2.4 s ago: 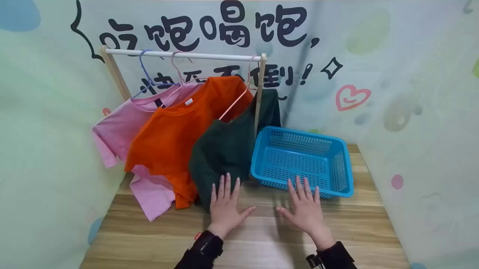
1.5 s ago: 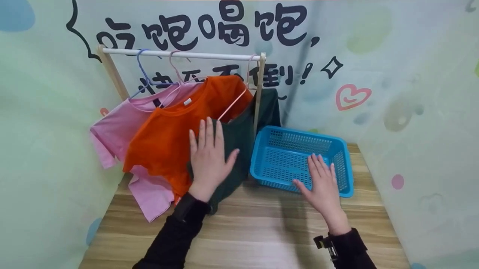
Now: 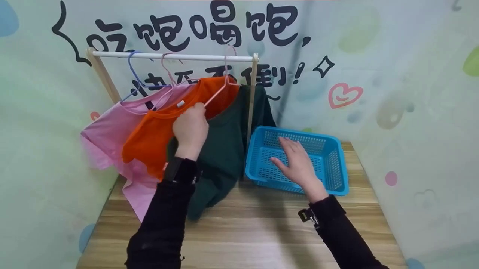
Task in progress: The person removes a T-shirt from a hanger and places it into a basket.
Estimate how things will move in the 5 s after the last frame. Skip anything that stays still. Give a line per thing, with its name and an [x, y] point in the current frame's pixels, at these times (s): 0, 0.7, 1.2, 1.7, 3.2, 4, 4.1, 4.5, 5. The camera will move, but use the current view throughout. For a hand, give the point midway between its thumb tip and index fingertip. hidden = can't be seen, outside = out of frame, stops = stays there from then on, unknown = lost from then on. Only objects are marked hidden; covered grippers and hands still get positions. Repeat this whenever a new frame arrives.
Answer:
dark green T-shirt: [223, 153] [196, 160] [191, 166] [195, 165] [221, 184] [217, 175] [221, 178] [229, 186] [240, 192]
pink hanger: [225, 87] [194, 103] [186, 127] [180, 123] [250, 154] [271, 136] [271, 140] [271, 152] [268, 156]
left hand: [203, 106] [163, 115] [153, 133] [150, 131] [211, 149] [182, 143] [187, 146] [205, 151] [217, 144]
right hand: [274, 143] [278, 148] [270, 148] [266, 134] [251, 148] [282, 136] [283, 137] [282, 146] [278, 150]

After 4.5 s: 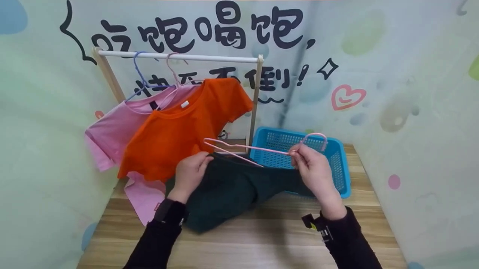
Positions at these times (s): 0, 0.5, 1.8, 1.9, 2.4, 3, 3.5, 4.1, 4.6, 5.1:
dark green T-shirt: [236, 188] [247, 194] [246, 196] [245, 196] [244, 200] [248, 199] stops
pink hanger: [277, 154] [273, 158] [262, 158] [258, 158] [227, 158] [201, 128] [196, 102] [225, 92] [238, 101] [240, 101]
left hand: [210, 153] [222, 146] [212, 154] [208, 155] [178, 156] [148, 139] [148, 120] [181, 107] [195, 116] [192, 122]
right hand: [287, 148] [284, 152] [300, 166] [302, 166] [311, 183] [303, 199] [296, 192] [261, 196] [245, 202] [240, 206]

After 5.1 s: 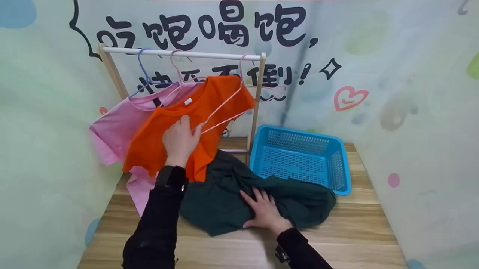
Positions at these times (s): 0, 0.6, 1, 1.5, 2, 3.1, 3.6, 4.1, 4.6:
dark green T-shirt: [251, 191] [252, 194] [252, 193] [247, 190] [266, 159] [327, 146] [314, 157] [308, 159] [312, 153]
left hand: [195, 119] [193, 135] [196, 148] unknown
right hand: [241, 202] [252, 196] [256, 192] [255, 171] [289, 128] [351, 119] [333, 145] [323, 161] [314, 160]

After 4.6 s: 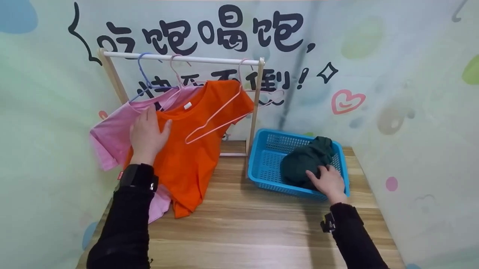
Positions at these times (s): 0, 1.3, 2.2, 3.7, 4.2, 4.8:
orange T-shirt: [189, 143] [188, 152] [186, 171] [230, 175] [235, 175] [238, 170]
pink hanger: [180, 91] [185, 107] [186, 148] [245, 156] [257, 157] [277, 147]
left hand: [161, 107] [153, 124] [149, 163] [209, 152] [216, 152] [201, 146]
right hand: [312, 164] [289, 157] [274, 163] [252, 151] [265, 150] [288, 140]

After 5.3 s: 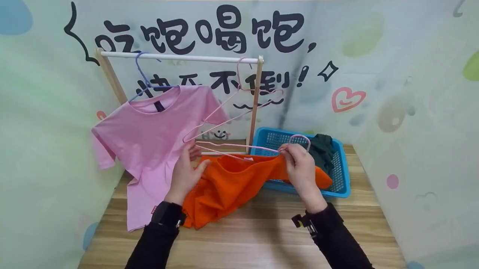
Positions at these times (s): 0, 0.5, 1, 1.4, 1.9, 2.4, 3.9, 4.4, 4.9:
orange T-shirt: [236, 183] [239, 186] [238, 187] [242, 190] [239, 193] [245, 195] [245, 191] stops
pink hanger: [263, 152] [256, 160] [256, 158] [232, 151] [208, 142] [202, 129] [189, 92] [208, 89] [219, 98]
left hand: [202, 147] [214, 152] [204, 151] [178, 149] [160, 149] [153, 144] [148, 120] [166, 113] [174, 118]
right hand: [279, 146] [266, 151] [280, 147] [306, 141] [289, 158] [254, 188] [233, 199] stops

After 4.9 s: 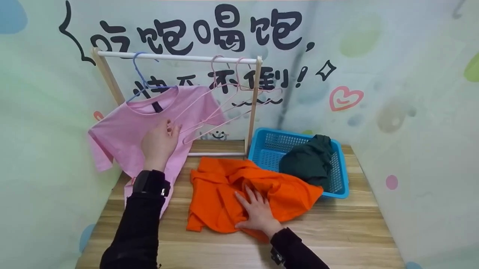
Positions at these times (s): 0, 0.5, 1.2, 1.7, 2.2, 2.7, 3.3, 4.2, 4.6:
orange T-shirt: [245, 191] [247, 191] [248, 194] [259, 173] [291, 133] [286, 156] stops
pink T-shirt: [142, 134] [142, 134] [142, 134] [142, 134] [142, 134] [142, 134] [142, 134] [159, 145] [163, 145]
blue hanger: [145, 88] [145, 88] [145, 88] [145, 88] [145, 88] [145, 88] [145, 88] [150, 90] [156, 89]
left hand: [173, 120] [168, 135] [169, 156] [168, 163] [159, 162] [145, 149] [132, 120] [132, 111] [133, 112]
right hand: [234, 203] [238, 202] [247, 188] [272, 141] [314, 104] [289, 152] [272, 168] [280, 169] [279, 168]

